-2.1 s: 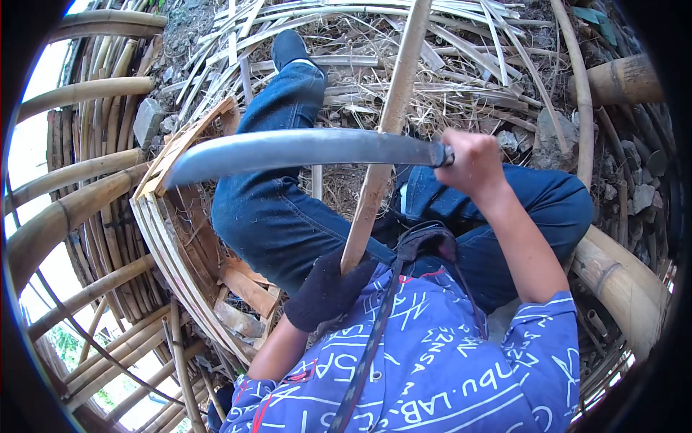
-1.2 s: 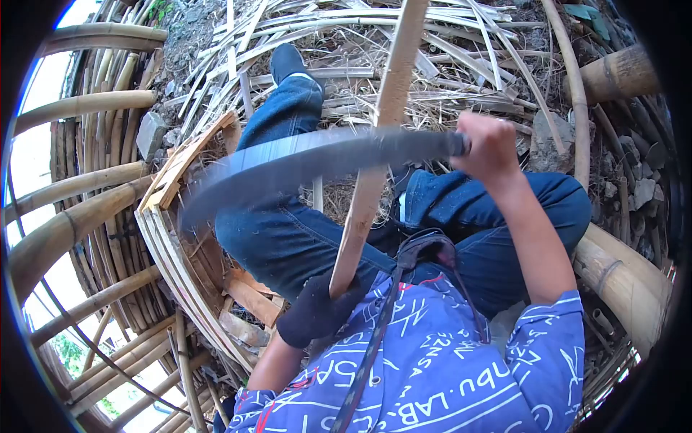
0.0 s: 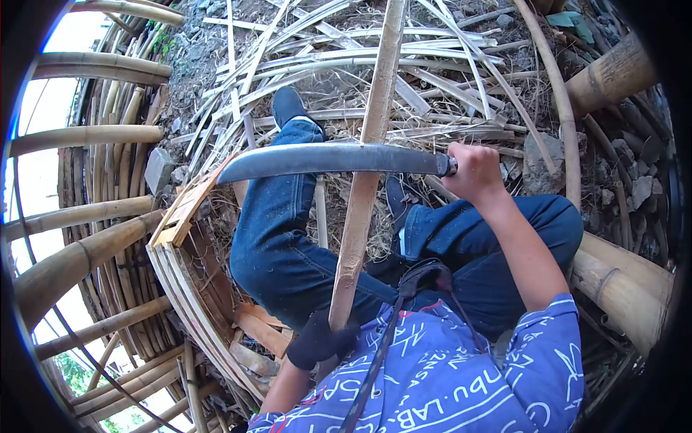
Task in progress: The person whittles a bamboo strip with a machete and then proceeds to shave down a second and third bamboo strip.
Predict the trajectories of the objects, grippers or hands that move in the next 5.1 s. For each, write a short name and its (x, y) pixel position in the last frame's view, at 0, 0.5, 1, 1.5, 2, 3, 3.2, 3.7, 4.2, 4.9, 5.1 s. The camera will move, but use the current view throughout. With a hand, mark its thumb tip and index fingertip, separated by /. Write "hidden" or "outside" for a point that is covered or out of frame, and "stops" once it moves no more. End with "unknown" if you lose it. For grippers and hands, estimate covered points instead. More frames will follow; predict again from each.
curved steel machete: (341, 158) (335, 175) (331, 158) (324, 200) (335, 108) (348, 74) (328, 137) (329, 109) (335, 103) (360, 62) (339, 123)
long split bamboo strip: (368, 168) (361, 154) (361, 178) (358, 159) (352, 162) (351, 143) (351, 139) (359, 133) (359, 127) (359, 132) (355, 142)
left hand: (358, 324)/(353, 328) (353, 321)/(351, 327) (354, 325)/(349, 332) (351, 326)/(344, 332) (351, 333)/(343, 339) (351, 334)/(342, 340) (352, 338)/(341, 343) (352, 334)/(343, 339) (359, 343)/(347, 344) stops
right hand: (447, 161)/(455, 158) (447, 173)/(456, 172) (445, 159)/(453, 158) (432, 171)/(439, 169) (436, 139)/(442, 137) (437, 105)/(441, 103) (432, 126)/(436, 122) (437, 120)/(443, 118) (449, 103)/(452, 102) (449, 110)/(455, 112) (448, 122)/(452, 117)

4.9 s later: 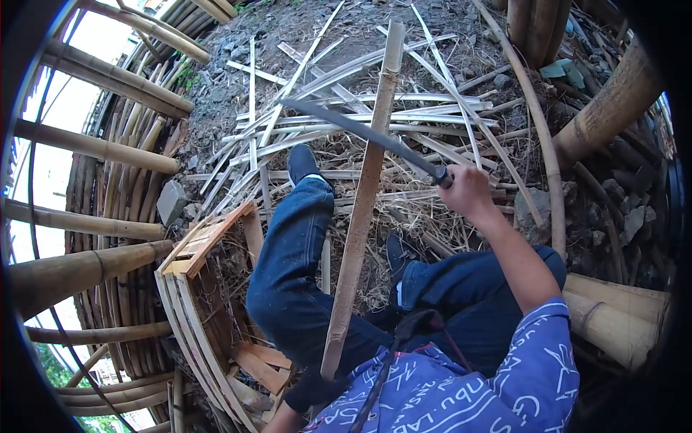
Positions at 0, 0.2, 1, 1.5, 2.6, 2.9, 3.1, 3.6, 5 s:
curved steel machete: (370, 134) (350, 187) (421, 108) (334, 164) (372, 187) (325, 232) (327, 249) (359, 220) (357, 196)
long split bamboo strip: (365, 195) (362, 204) (379, 212) (378, 211) (384, 205) (406, 189) (418, 185) (417, 203) (391, 208)
left hand: (349, 377)/(340, 378) (354, 377)/(343, 377) (351, 377)/(338, 376) (353, 377)/(340, 373) (371, 332)/(357, 323) (379, 315)/(361, 307) (385, 310)/(366, 308) (391, 317)/(369, 314) (374, 318)/(363, 315)
right hand: (443, 178)/(448, 179) (442, 188)/(445, 184) (457, 182)/(465, 184) (390, 253)/(414, 255) (404, 272)/(409, 271) (404, 301)/(411, 295) (406, 300)/(413, 294) (433, 266)/(439, 262) (436, 229)/(442, 227)

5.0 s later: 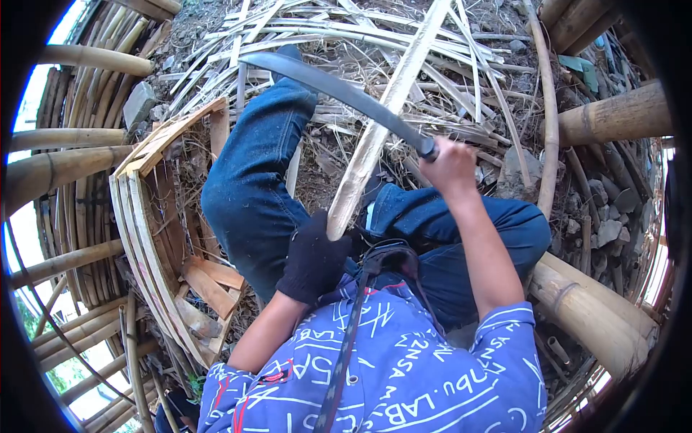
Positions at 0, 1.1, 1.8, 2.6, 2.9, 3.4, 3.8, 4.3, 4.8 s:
curved steel machete: (348, 94) (331, 116) (371, 69) (334, 104) (370, 55) (335, 128) (328, 154) (366, 85) (359, 83)
long split bamboo strip: (388, 110) (381, 104) (377, 121) (371, 124) (379, 114) (381, 120) (380, 135) stops
left hand: (346, 234)/(333, 228) (342, 238)/(325, 234) (334, 248)/(324, 241) (334, 253)/(334, 233) (343, 260)/(333, 238) stops
right hand: (430, 149)/(437, 149) (429, 166)/(437, 164) (445, 120)/(450, 121) (435, 135)/(440, 132) (435, 137)/(442, 137) (433, 158)/(438, 157) (428, 167)/(433, 166) (441, 135)/(449, 134) (437, 147)/(441, 146)

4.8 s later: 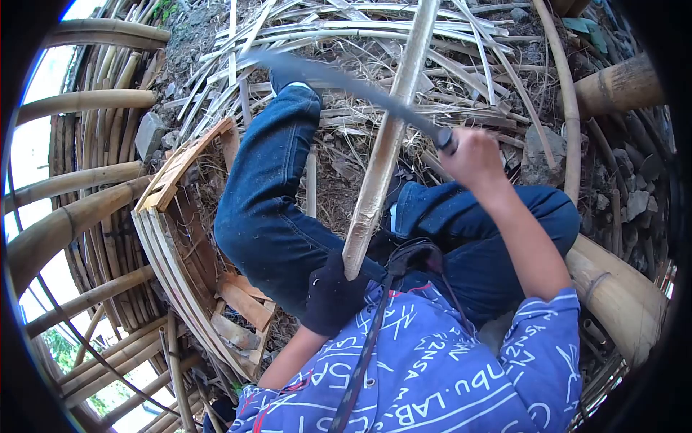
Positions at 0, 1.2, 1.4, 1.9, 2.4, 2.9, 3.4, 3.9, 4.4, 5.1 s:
curved steel machete: (357, 86) (332, 144) (336, 167) (380, 116) (382, 114) (394, 111) (395, 112) (398, 126) (400, 129) (421, 98)
long split bamboo strip: (389, 135) (393, 144) (397, 148) (409, 135) (407, 130) (400, 144) (391, 144) (383, 164) (378, 166) (372, 146)
left hand: (363, 274)/(350, 257) (362, 261)/(352, 251) (367, 263)/(357, 250) (368, 264)/(358, 248) (365, 256)/(354, 246) (364, 253)/(349, 243) (357, 248)/(347, 234) (357, 257)/(338, 243) (353, 257)/(352, 244) (344, 227)/(333, 221)
right hand: (451, 142)/(455, 140) (421, 194)/(426, 193) (432, 182)/(438, 179) (439, 168)/(445, 172) (442, 174)/(447, 173) (444, 172)/(451, 171) (439, 171)/(448, 169) (440, 175)/(447, 169) (440, 178)/(448, 167) (434, 166)/(443, 173)

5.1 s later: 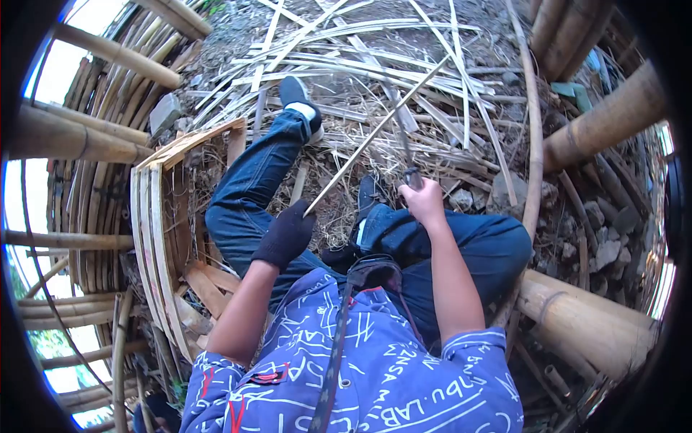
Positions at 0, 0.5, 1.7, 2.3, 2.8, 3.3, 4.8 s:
curved steel machete: (401, 128) (371, 142) (308, 198) (342, 149) (350, 134) (359, 131) (358, 134)
long split bamboo strip: (355, 157) (354, 187) (344, 199) (338, 207) (339, 209) (324, 221) (362, 176)
left hand: (317, 218)/(309, 213) (331, 252)/(329, 253) (327, 261)/(332, 260) (326, 260)/(319, 273) (313, 259)/(307, 278) (286, 243)/(280, 237) (349, 225)/(327, 219)
right hand: (402, 184)/(410, 193) (388, 195)/(396, 201) (371, 222)/(381, 219) (401, 179)/(409, 176) (404, 165)/(413, 162) (401, 175)/(408, 173) (400, 178)/(406, 174)

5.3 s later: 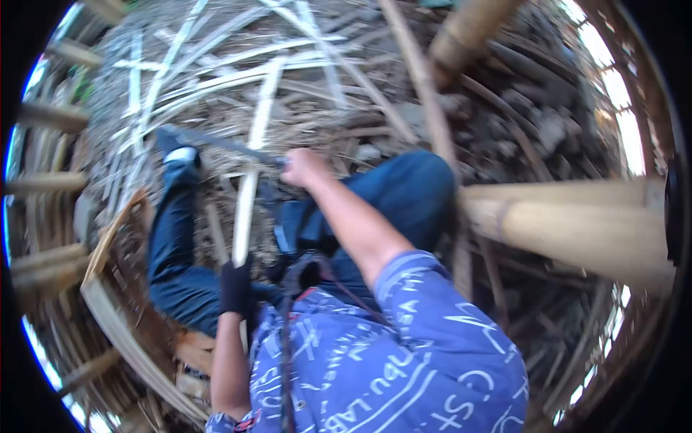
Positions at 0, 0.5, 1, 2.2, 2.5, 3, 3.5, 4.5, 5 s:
curved steel machete: (229, 145) (230, 149) (230, 155) (211, 181) (212, 128) (193, 221) (178, 190) (193, 225) (208, 121)
long split bamboo strip: (249, 189) (261, 123) (252, 185) (236, 157) (227, 156) (227, 162) (242, 167) (227, 180) (220, 192)
left hand: (240, 265)/(247, 251) (258, 246)/(250, 250) (263, 247)/(253, 252) (246, 224)/(238, 223) (234, 241)/(226, 244) (236, 240)/(233, 233) (241, 249)/(247, 251) (233, 264)/(240, 274) (227, 290)/(234, 302)
right hand: (288, 172)/(292, 167) (247, 153)/(252, 144) (292, 155)/(294, 137) (293, 174)/(299, 164) (292, 154)/(298, 148) (281, 185)/(287, 175) (268, 186)/(279, 175) (279, 185)/(286, 178) (289, 149)/(298, 145)

